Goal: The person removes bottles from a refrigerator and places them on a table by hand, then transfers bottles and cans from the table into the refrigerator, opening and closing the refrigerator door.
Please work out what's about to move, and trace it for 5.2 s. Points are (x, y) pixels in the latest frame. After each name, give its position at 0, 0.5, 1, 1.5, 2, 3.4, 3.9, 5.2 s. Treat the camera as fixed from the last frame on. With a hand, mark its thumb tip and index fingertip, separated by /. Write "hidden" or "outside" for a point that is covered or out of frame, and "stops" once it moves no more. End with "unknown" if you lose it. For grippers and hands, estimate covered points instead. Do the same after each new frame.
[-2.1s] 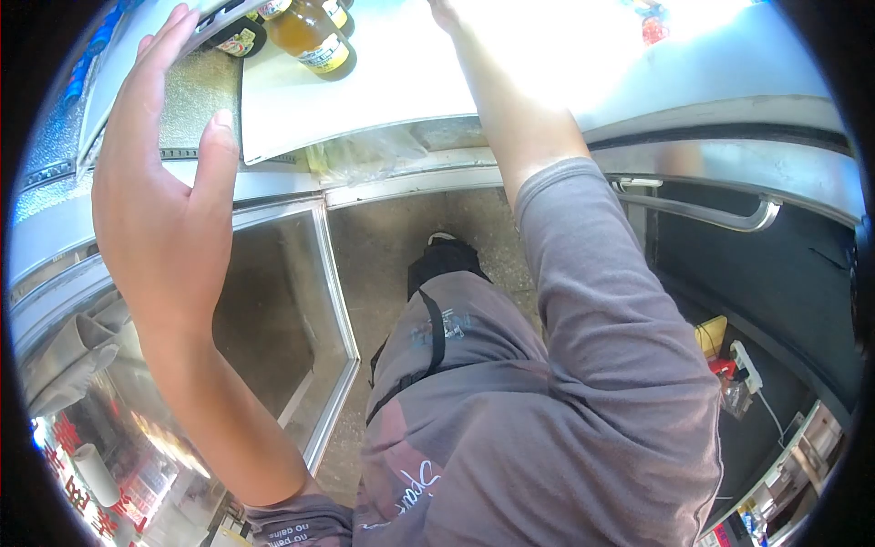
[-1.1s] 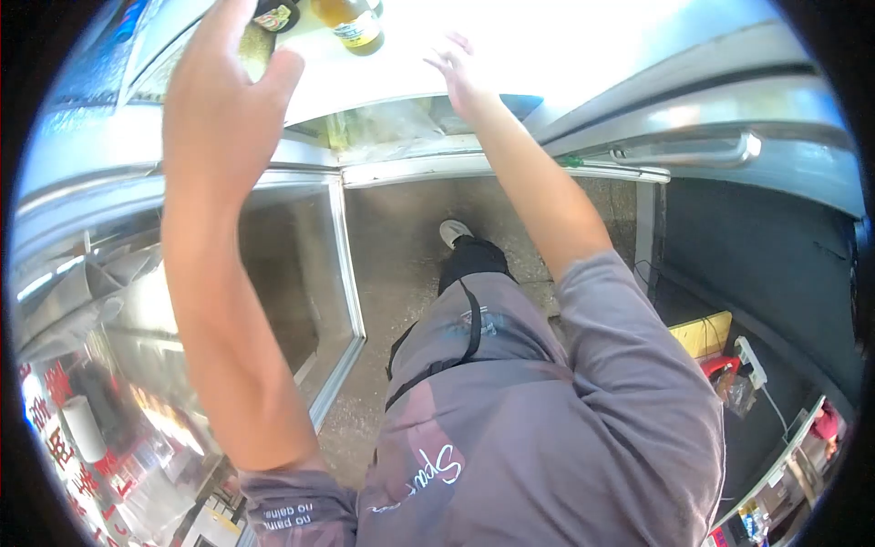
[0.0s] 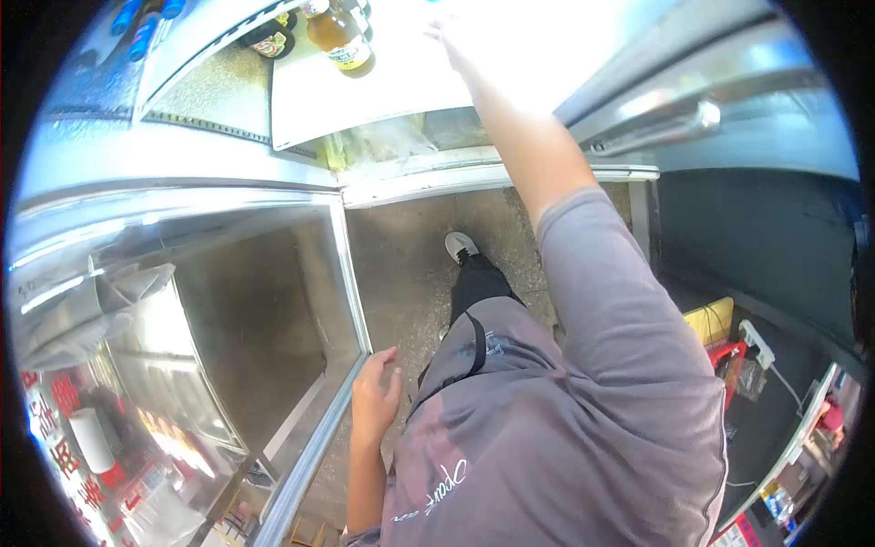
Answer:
glass refrigerator door with metal frame: (185, 335) (185, 335) (185, 335) (185, 335) (185, 335) (227, 353) (350, 200) (355, 111)
left hand: (396, 371)/(393, 352) (395, 322)/(390, 301) (396, 349)/(394, 327) (398, 449)/(401, 438) (301, 463)/(303, 458) (409, 513)/(411, 511) (435, 498)/(440, 497) (534, 501)/(538, 499)
right hand: (436, 23)/(440, 16) (433, 12)/(443, 5) (413, 53)/(424, 43) (429, 348)/(424, 343) (445, 389)/(443, 383) (479, 535)/(448, 530) (540, 450)/(533, 438) (626, 477)/(628, 471)

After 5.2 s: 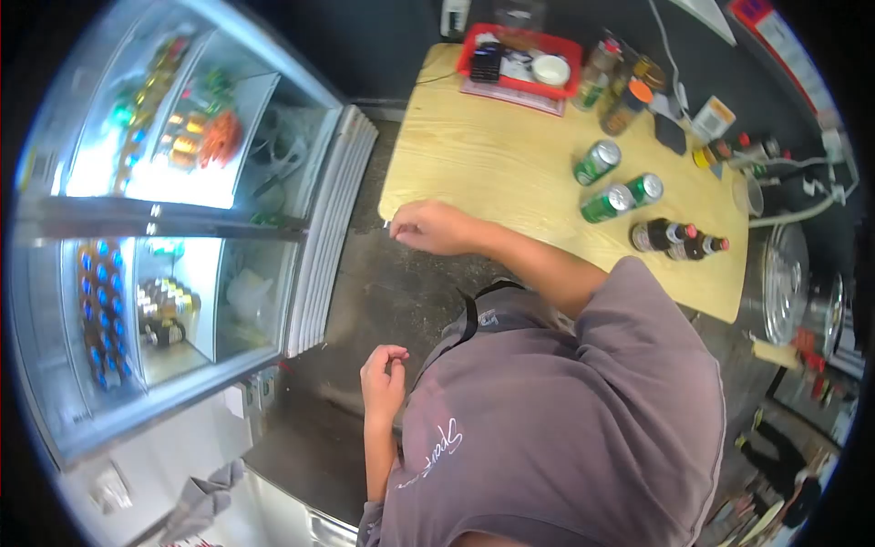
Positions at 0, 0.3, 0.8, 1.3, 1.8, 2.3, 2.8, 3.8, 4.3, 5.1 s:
glass refrigerator door with metal frame: (171, 321) (171, 321) (171, 321) (171, 321) (171, 321) (171, 321) (153, 301) (160, 331) (213, 486) (250, 482)
green drink can: (607, 204) (607, 202) (607, 199) (445, 215) (265, 316) (233, 280) (225, 211) (236, 286) (217, 373) (181, 297)
left hand: (397, 360)/(400, 354) (458, 309)/(462, 305) (488, 306)/(491, 301) (396, 355)/(396, 348) (338, 414)/(335, 407) (246, 351)/(227, 339) (176, 233)/(163, 236) (225, 387)/(198, 380) (269, 519)/(257, 538) (214, 421)/(197, 423)
right hand: (402, 240)/(399, 235) (571, 169)/(579, 157) (601, 212)/(615, 188) (461, 211)/(466, 175) (286, 290)/(267, 254) (256, 266)/(239, 237) (250, 208)/(238, 185) (255, 276)/(231, 248) (227, 361)/(195, 339) (188, 298)/(172, 276)

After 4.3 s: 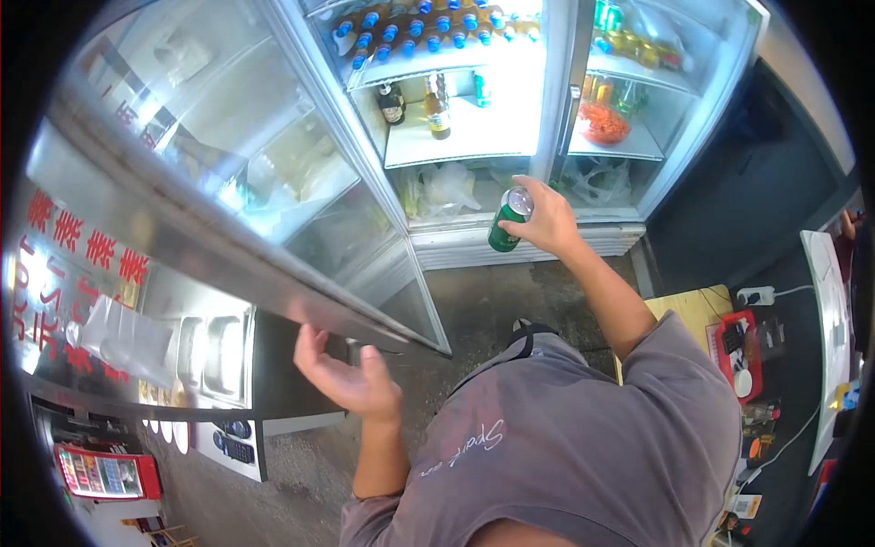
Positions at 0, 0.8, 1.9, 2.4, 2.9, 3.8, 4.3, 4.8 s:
glass refrigerator door with metal frame: (260, 198) (267, 236) stops
green drink can: (510, 220) (496, 131) (488, 114) (487, 113) (486, 112) (484, 104) stops
left hand: (372, 345)/(305, 324) (424, 214)/(413, 188) (474, 164)/(475, 144) (476, 171)/(476, 152) (477, 171)/(477, 152) (475, 175)/(475, 156) (473, 203)/(475, 183) (364, 295)/(348, 280)
right hand: (506, 223)/(518, 179) (489, 138)/(503, 115) (486, 135)/(486, 140) (484, 133)/(487, 127) (485, 122)/(490, 116) (485, 119)/(490, 113) (476, 146)/(475, 140) (468, 251)/(464, 247)

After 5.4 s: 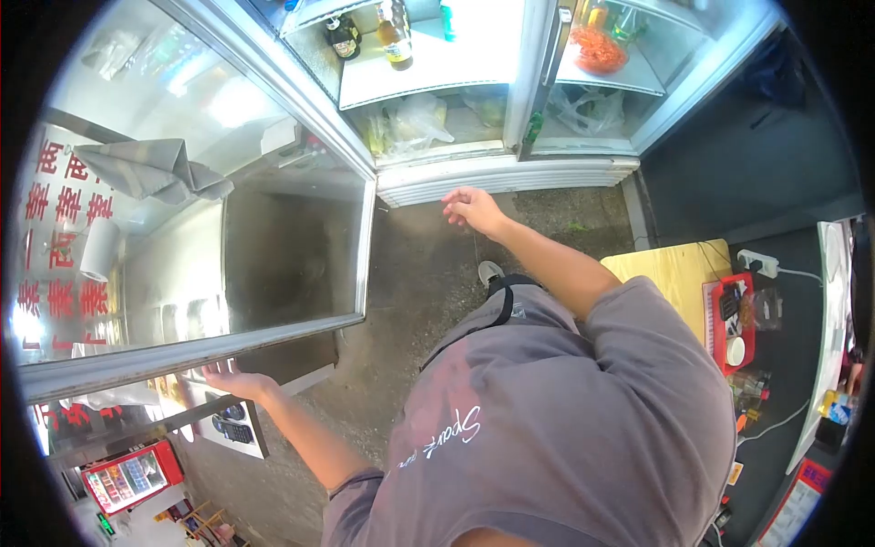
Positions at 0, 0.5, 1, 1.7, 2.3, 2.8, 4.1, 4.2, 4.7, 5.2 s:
glass refrigerator door with metal frame: (205, 216) (212, 217) (224, 207) (348, 124) (405, 52) (413, 22) (434, 61) stops
left hand: (207, 375)/(202, 360) (218, 385)/(217, 370) (274, 354)/(276, 343) (405, 323)/(405, 300) (471, 250)/(477, 239) (520, 178)/(527, 172) (560, 363)/(569, 362) (571, 376)/(581, 376) (618, 465)/(625, 464) (615, 466)/(623, 462)
right hand: (449, 209)/(444, 204) (461, 224)/(456, 219) (430, 320)/(417, 316) (475, 345)/(428, 308) (558, 205)/(522, 174) (565, 127)/(558, 117) (631, 374)/(631, 361) (651, 388)/(654, 376) (685, 459)/(705, 463) (675, 453)/(691, 450)

